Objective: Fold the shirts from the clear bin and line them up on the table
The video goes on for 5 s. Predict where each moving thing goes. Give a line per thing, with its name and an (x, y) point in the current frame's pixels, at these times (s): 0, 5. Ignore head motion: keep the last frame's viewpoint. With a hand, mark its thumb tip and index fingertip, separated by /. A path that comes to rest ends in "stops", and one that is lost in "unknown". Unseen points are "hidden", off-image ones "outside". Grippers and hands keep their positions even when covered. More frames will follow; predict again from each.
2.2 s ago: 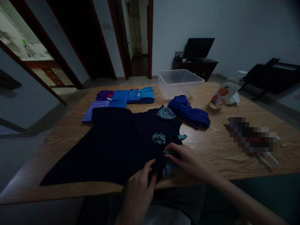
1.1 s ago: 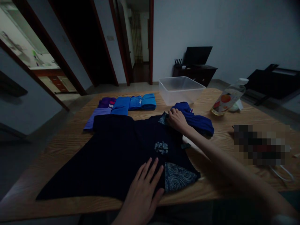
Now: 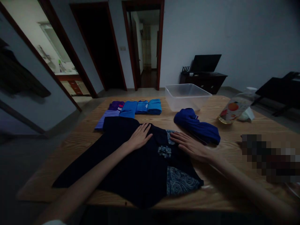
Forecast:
dark navy shirt with patterned shoulders: (134, 160) (135, 172)
right hand: (178, 147)/(170, 138) (214, 211)/(200, 197)

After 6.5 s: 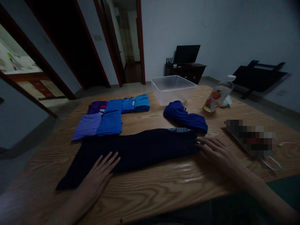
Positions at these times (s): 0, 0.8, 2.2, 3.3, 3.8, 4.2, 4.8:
dark navy shirt with patterned shoulders: (133, 152) (134, 157) (146, 158) (127, 160) (120, 159) (121, 160) (126, 141)
left hand: (108, 173)/(119, 160) (168, 141)/(167, 137) (139, 135)/(141, 131) (113, 139)/(126, 140) (116, 143)/(117, 134) (114, 149)/(127, 140) (121, 137)/(119, 125)
right hand: (206, 150)/(195, 145) (172, 145)/(170, 142) (136, 168)/(131, 153) (120, 161)/(119, 160) (119, 183)/(111, 168) (129, 181)/(117, 171) (130, 123)/(129, 119)

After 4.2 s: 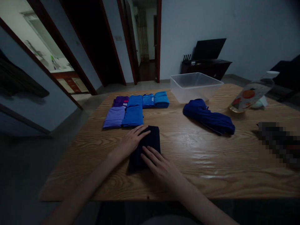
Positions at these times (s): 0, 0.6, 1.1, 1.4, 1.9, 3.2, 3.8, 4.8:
dark navy shirt with patterned shoulders: (145, 148) (152, 131) (153, 116) (154, 115) (151, 118) stops
left hand: (138, 138)/(150, 131) (148, 127)/(145, 117) (150, 103)/(151, 101) (150, 104)/(150, 99) (151, 115)/(149, 111) (172, 168)/(175, 152) (175, 169)/(176, 154) (176, 169)/(176, 154)
right hand: (152, 167)/(142, 156) (156, 115)/(155, 112) (159, 112)/(161, 104) (160, 111)/(161, 104) (164, 121)/(163, 113) (264, 133)/(264, 123) (283, 142)/(291, 126) (282, 151)/outside

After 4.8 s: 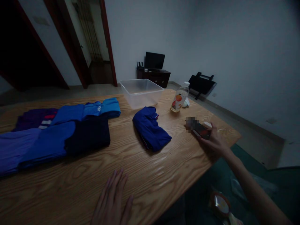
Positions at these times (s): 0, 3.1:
right hand: (199, 137)/(211, 122) (206, 141)/(216, 132)

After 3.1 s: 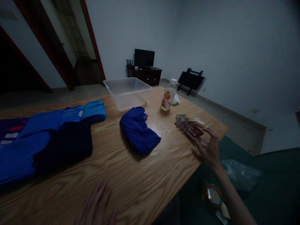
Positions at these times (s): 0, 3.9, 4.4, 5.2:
right hand: (194, 139)/(204, 128) (191, 134)/(197, 123) (191, 135)/(197, 123) (188, 134)/(204, 120)

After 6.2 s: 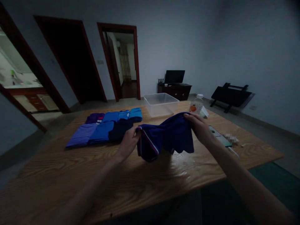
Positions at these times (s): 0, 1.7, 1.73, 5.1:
royal blue polo shirt: (166, 136) (165, 108) (163, 104) (142, 169)
left hand: (146, 129)/(149, 129) (134, 88)/(135, 92) (131, 79)/(131, 84) unknown

